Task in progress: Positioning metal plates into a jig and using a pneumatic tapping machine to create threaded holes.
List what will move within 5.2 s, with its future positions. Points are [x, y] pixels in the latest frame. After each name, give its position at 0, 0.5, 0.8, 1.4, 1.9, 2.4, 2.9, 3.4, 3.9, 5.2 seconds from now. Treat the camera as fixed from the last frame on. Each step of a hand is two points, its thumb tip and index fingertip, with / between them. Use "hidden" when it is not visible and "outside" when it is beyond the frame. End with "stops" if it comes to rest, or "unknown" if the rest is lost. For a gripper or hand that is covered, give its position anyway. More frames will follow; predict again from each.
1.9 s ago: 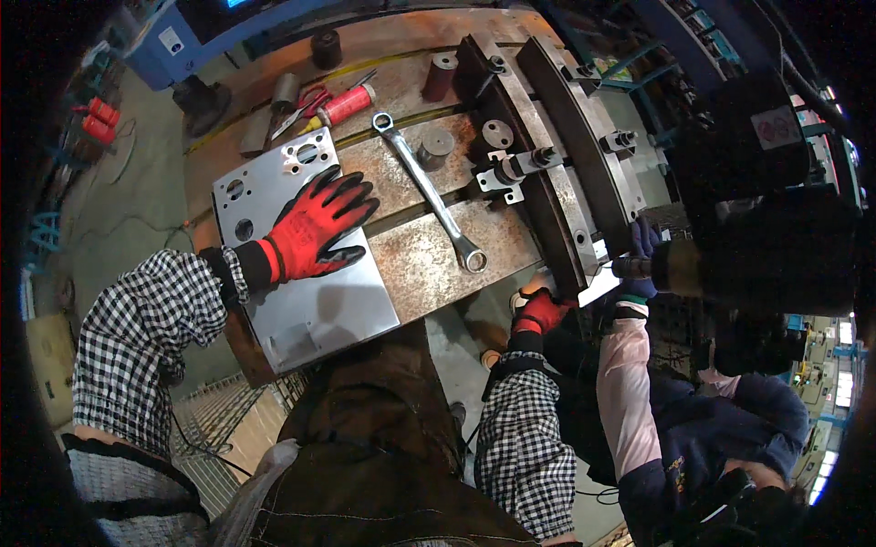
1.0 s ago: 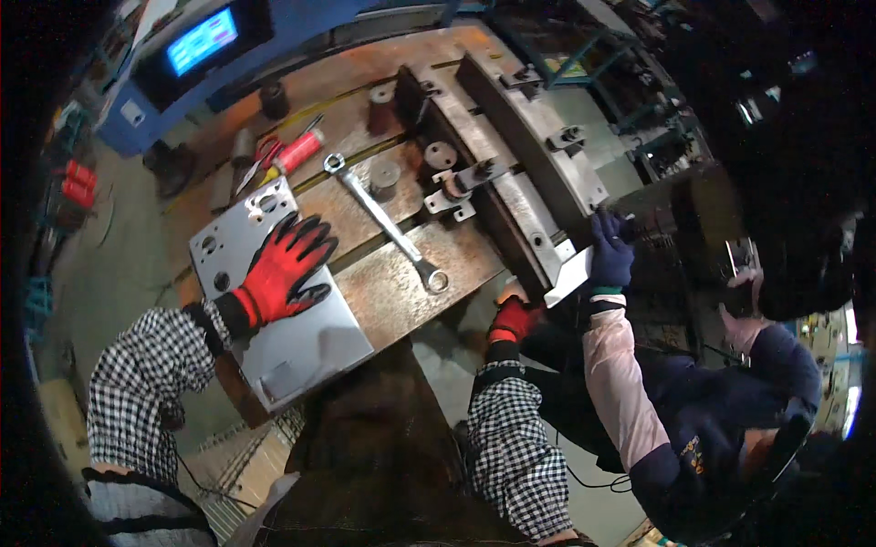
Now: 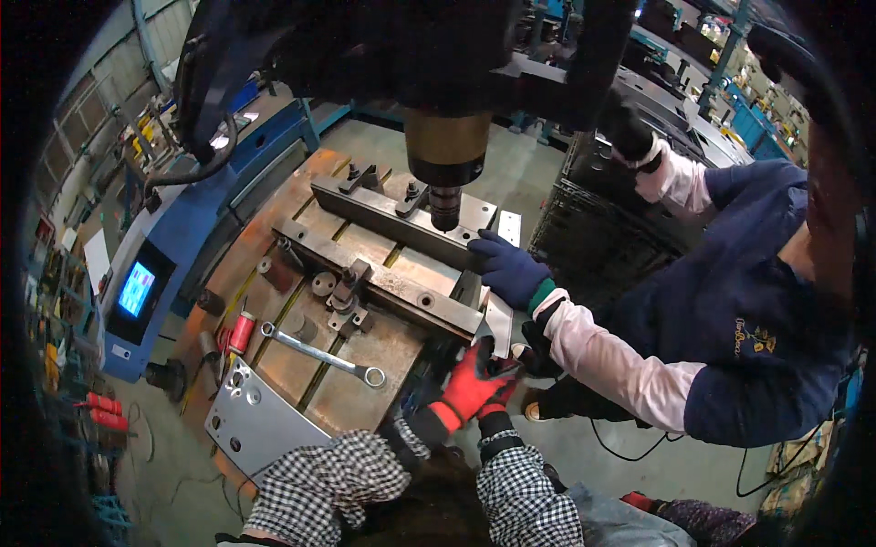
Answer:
flanged silver metal plate with holes: [498, 312] [504, 294] [516, 329] [521, 375] [499, 376] [487, 377] [492, 353] [476, 346] [494, 347] [489, 361]
left hand: [509, 376]/[490, 338] [499, 342]/[493, 327] [490, 373]/[497, 364] [439, 435]/[453, 432] [405, 470]/[415, 456] [394, 444]/[413, 446] [386, 445]/[365, 413] [391, 469]/[389, 429] [420, 380]/[433, 374] [461, 423]/[477, 426]
right hand: [483, 354]/[496, 348] [488, 379]/[507, 357] [522, 385]/[496, 379] [540, 416]/[531, 409] [541, 416]/[538, 403] [533, 391]/[524, 386] [538, 375]/[520, 381] [528, 372]/[508, 366] [544, 369]/[534, 369] [546, 346]/[543, 343]

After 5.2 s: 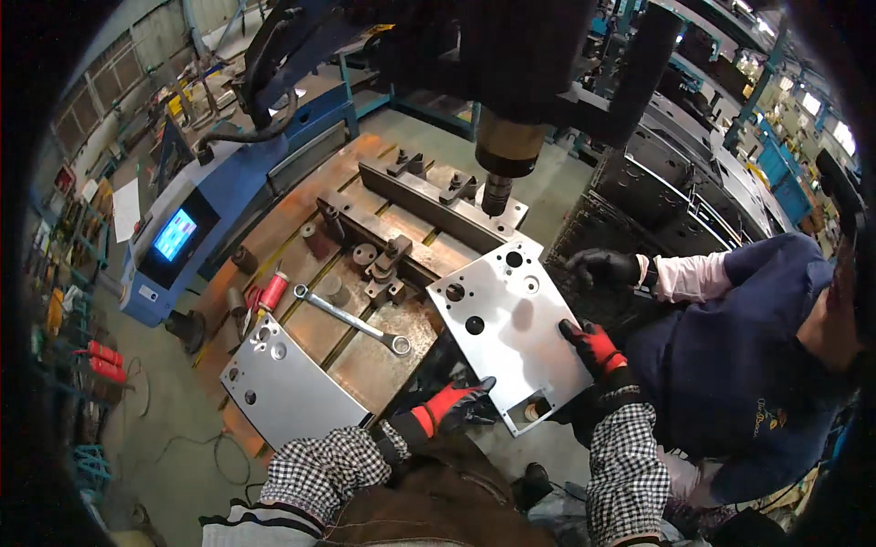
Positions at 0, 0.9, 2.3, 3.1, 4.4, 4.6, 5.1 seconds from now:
flanged silver metal plate with holes: [516, 332] [525, 319] [512, 293] [520, 326] [527, 303] [505, 274] [505, 274]
left hand: [488, 381]/[499, 388] [505, 364]/[512, 362] [506, 337]/[512, 341] [517, 381]/[527, 379] [512, 354]/[534, 374] [498, 363]/[520, 365] [416, 359]/[434, 353]
right hand: [565, 328]/[562, 326] [575, 315]/[580, 307] [546, 256]/[564, 232] [553, 296]/[563, 283] [601, 340]/[599, 326] [577, 377]/[577, 365] [542, 402]/[537, 400]

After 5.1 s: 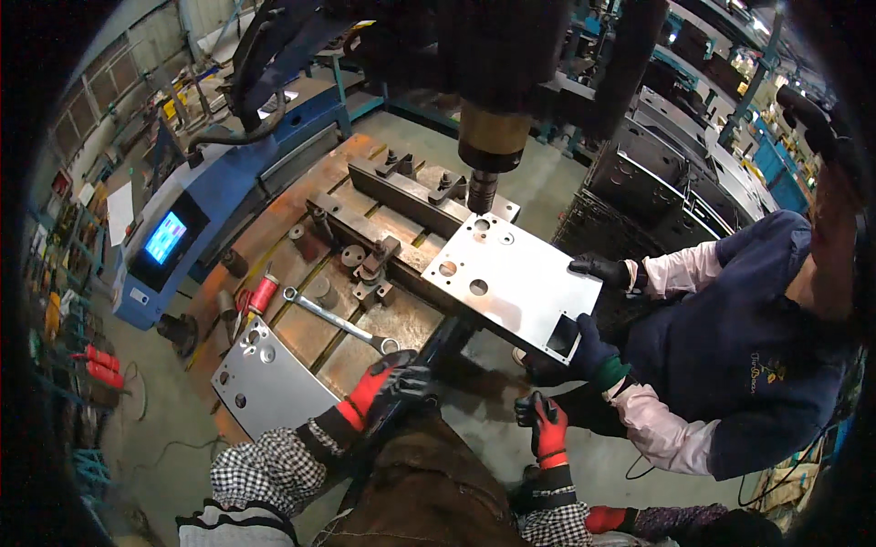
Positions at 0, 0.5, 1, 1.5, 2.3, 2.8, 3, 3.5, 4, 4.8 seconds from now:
left hand: [397, 360]/[416, 354] [272, 360]/[249, 335] [262, 349]/[234, 324] stops
right hand: [530, 401]/[526, 400] [512, 407]/[511, 401] [492, 413]/[492, 392] [468, 414]/[464, 399] [449, 411]/[443, 410] [444, 413]/[439, 412] [446, 418]/[442, 417] [452, 422]/[449, 421] [456, 425]/[452, 427] [460, 427]/[458, 426]

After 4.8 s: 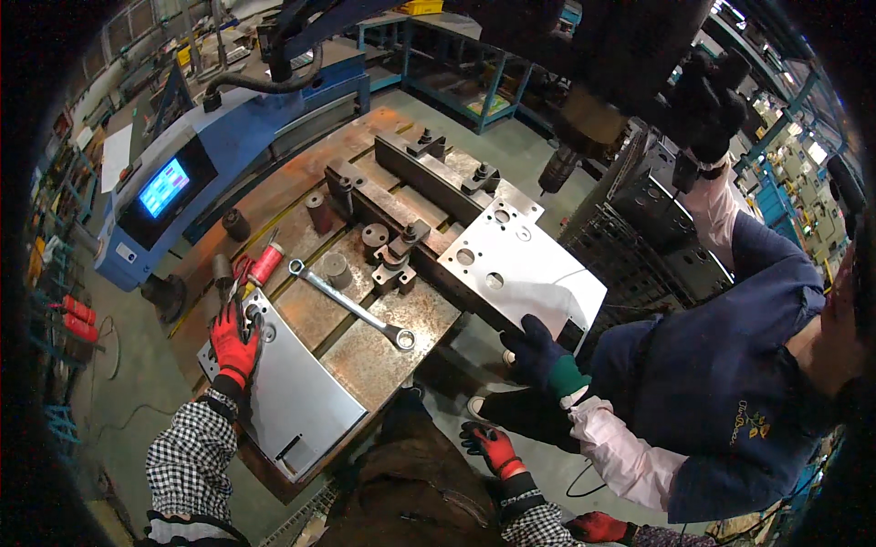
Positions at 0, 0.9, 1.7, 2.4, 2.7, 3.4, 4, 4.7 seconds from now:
right hand: [468, 429]/[464, 427] [469, 426]/[461, 422] [465, 430]/[457, 427] [461, 433]/[455, 431] [466, 433]/[460, 430] [529, 392]/[533, 375] [530, 390]/[531, 376] [539, 385]/[539, 373]

